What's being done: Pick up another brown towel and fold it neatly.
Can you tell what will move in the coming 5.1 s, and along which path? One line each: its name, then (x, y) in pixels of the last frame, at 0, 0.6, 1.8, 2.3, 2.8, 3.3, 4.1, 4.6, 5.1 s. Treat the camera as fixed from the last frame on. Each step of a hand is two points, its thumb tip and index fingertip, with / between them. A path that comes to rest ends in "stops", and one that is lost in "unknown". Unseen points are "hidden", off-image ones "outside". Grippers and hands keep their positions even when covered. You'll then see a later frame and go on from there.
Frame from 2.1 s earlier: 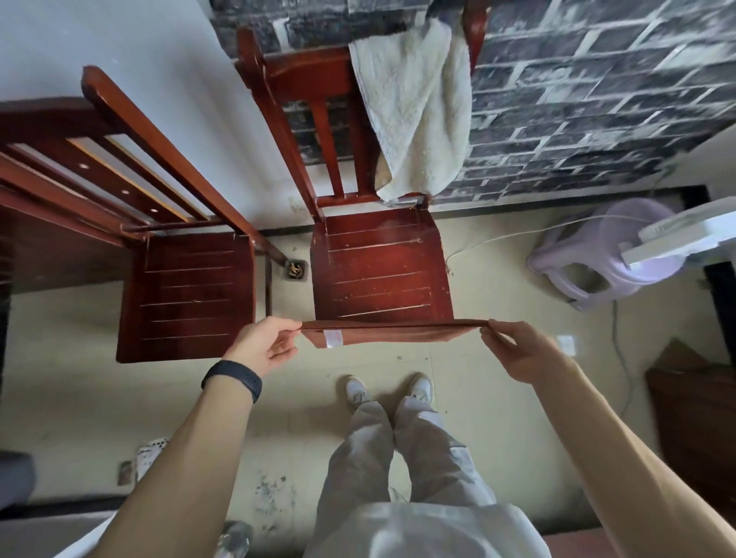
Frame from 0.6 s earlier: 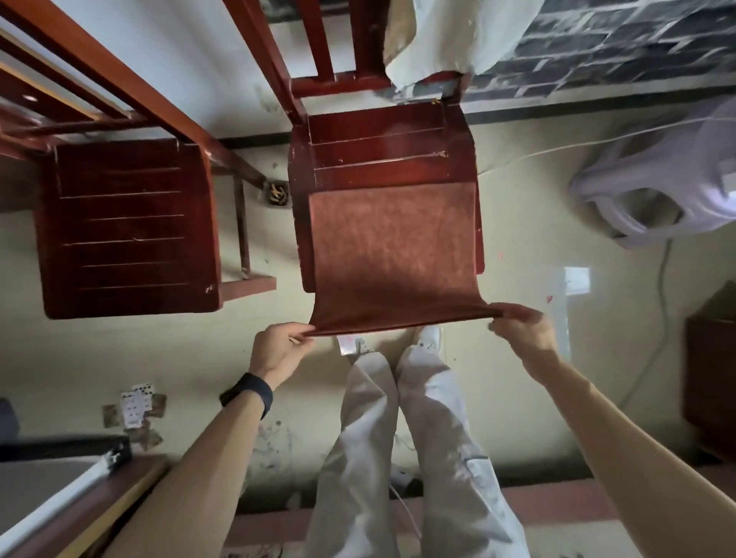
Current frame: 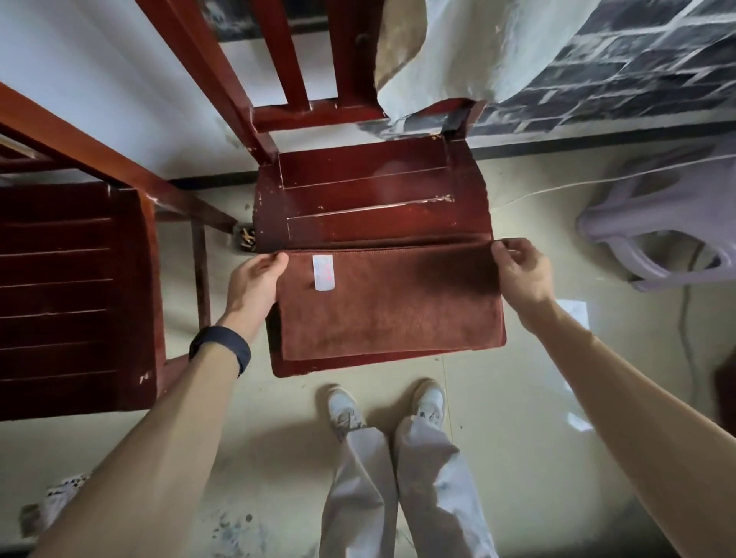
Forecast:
brown towel: (391, 299) (391, 294) (387, 261) (385, 253) (397, 341) (403, 312) (398, 299) (394, 300) (396, 307)
left hand: (290, 251)/(290, 257) (288, 245)/(279, 248) (385, 252)/(394, 217) (360, 361)/(355, 372) (348, 451)/(343, 434) (357, 300)/(349, 316) (360, 236)/(348, 245) (341, 246)/(341, 273) (372, 337)/(358, 334)
right hand: (496, 242)/(494, 245) (490, 230)/(493, 234) (428, 351)/(451, 325) (441, 342)/(444, 344) (466, 439)/(477, 429) (457, 301)/(463, 309) (453, 262)/(456, 273) (452, 264)/(471, 272) (402, 303)/(409, 268)

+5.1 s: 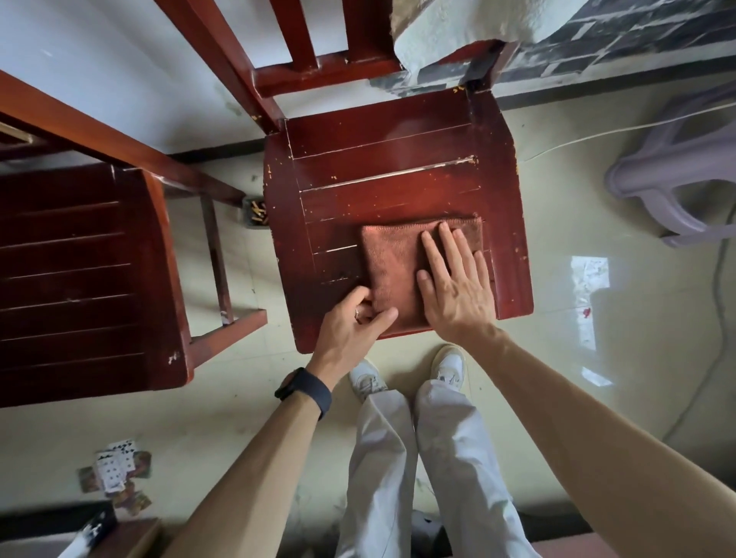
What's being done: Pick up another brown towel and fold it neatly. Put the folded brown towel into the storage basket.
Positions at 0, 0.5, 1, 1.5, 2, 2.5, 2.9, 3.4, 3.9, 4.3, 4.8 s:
brown towel: (416, 276) (420, 272) (420, 272) (421, 276) (438, 280) outside hidden hidden hidden outside outside
left hand: (395, 309)/(381, 307) (382, 283)/(364, 252) (404, 268)/(395, 226) (379, 263)/(357, 264) (392, 284)/(383, 270) outside unknown
right hand: (424, 273)/(430, 235) (443, 265)/(452, 231) (443, 250)/(474, 209) (457, 253)/(475, 247) (494, 263)/(498, 262) outside unknown

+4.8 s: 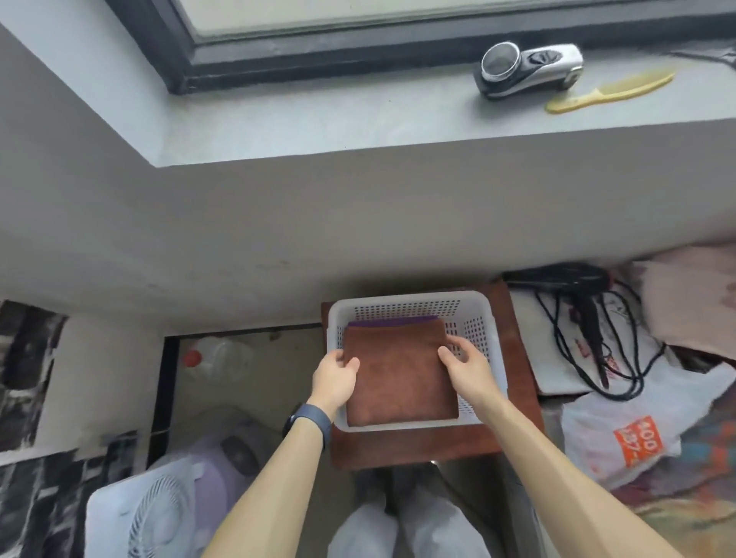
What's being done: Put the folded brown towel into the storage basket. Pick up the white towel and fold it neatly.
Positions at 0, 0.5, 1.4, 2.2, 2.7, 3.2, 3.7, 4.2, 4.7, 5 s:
brown towel: (399, 373) (399, 363) (387, 358) (387, 358) (387, 358) (387, 358) hidden hidden hidden hidden
left hand: (357, 358)/(343, 352) (355, 344)/(342, 337) (390, 355)/(375, 324) (382, 355)/(376, 327) (256, 507)/(243, 456) outside unknown
right hand: (443, 345)/(442, 334) (441, 335)/(443, 324) (404, 349)/(410, 321) (424, 365)/(417, 332) (336, 483)/(314, 447) outside unknown

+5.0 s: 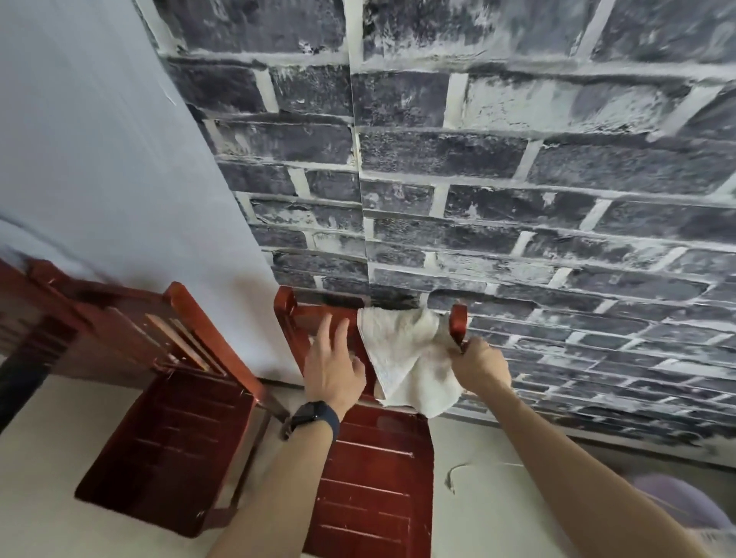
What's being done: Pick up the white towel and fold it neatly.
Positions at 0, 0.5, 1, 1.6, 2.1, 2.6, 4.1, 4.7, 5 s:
white towel: (412, 359) (410, 388) (310, 550) (336, 539) (343, 541) outside (366, 463) (368, 466) (368, 470)
left hand: (358, 359)/(342, 322) (357, 356)/(359, 350) (234, 510)/(256, 457) (236, 522)/(244, 475) (232, 533)/(250, 511) outside/(243, 557) (295, 512)/(292, 517) (302, 518)/(298, 523) (308, 525)/(301, 534)
right hand: (453, 350)/(467, 359) (453, 398)/(435, 395) (427, 557)/outside (446, 554)/(456, 545) outside outside (412, 544)/(418, 546) (411, 547)/outside (415, 556)/outside

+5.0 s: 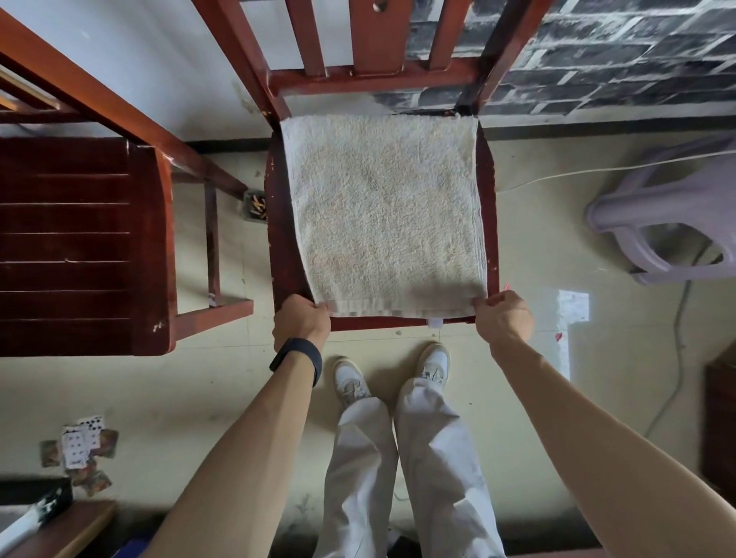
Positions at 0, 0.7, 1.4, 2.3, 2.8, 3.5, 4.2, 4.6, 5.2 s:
white towel: (388, 216) (392, 219) (393, 225) (381, 252) (378, 246) (382, 259) (384, 260) (402, 281) (428, 397)
left hand: (322, 300)/(315, 312) (330, 307)/(322, 306) (324, 314)/(312, 313) (298, 320)/(293, 322) (282, 314)/(280, 312) (287, 301)/(283, 300) (290, 321)/(284, 319) (240, 317)/(230, 309) (248, 393)/(231, 413)
right hand: (479, 297)/(486, 302) (485, 308)/(488, 310) (478, 318)/(486, 321) (458, 348)/(465, 350) (422, 337)/(426, 340) (468, 362)/(463, 365) (479, 371)/(482, 373) (595, 325)/(607, 305) (624, 398)/(624, 380)

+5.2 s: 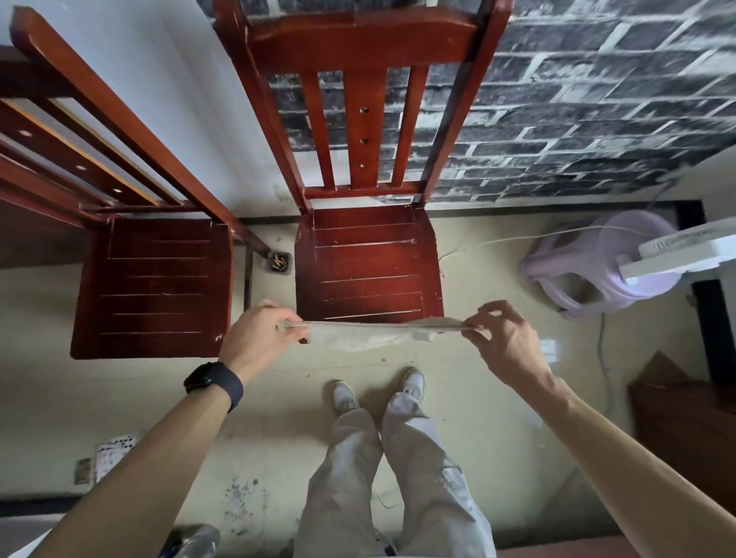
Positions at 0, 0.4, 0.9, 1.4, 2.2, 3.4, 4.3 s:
white towel: (383, 335) (379, 298) (366, 225) (361, 314) (361, 291) (357, 288) (368, 275)
left hand: (308, 327)/(302, 333) (296, 275)/(291, 272) (277, 262)/(283, 257) (299, 365)/(303, 367) (309, 260)/(307, 267) (348, 286)/(337, 262) (351, 324)/(347, 331)
right hand: (467, 334)/(467, 326) (466, 274)/(472, 270) (454, 245)/(453, 242) (433, 364)/(433, 364) (416, 268)/(419, 272) (373, 275)/(381, 254) (396, 319)/(399, 324)

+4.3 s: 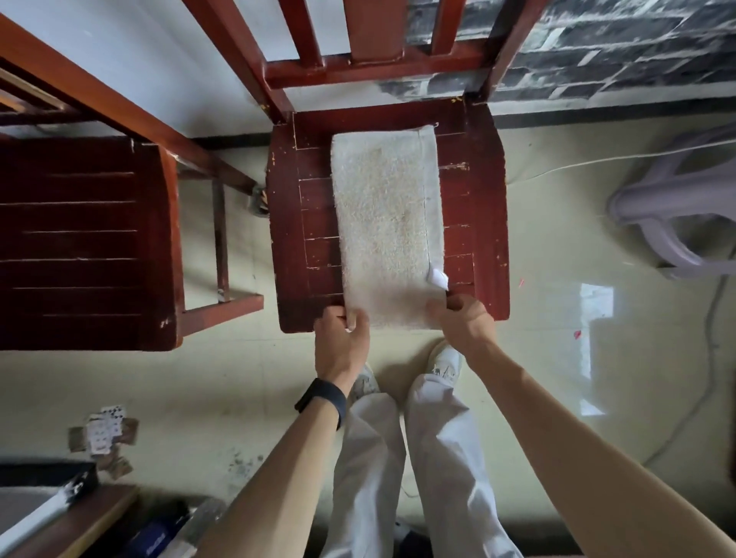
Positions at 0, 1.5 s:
white towel: (389, 228) (396, 271)
left hand: (360, 309)/(354, 319) (345, 240)/(344, 261)
right hand: (433, 300)/(437, 308) (440, 222)/(440, 245)

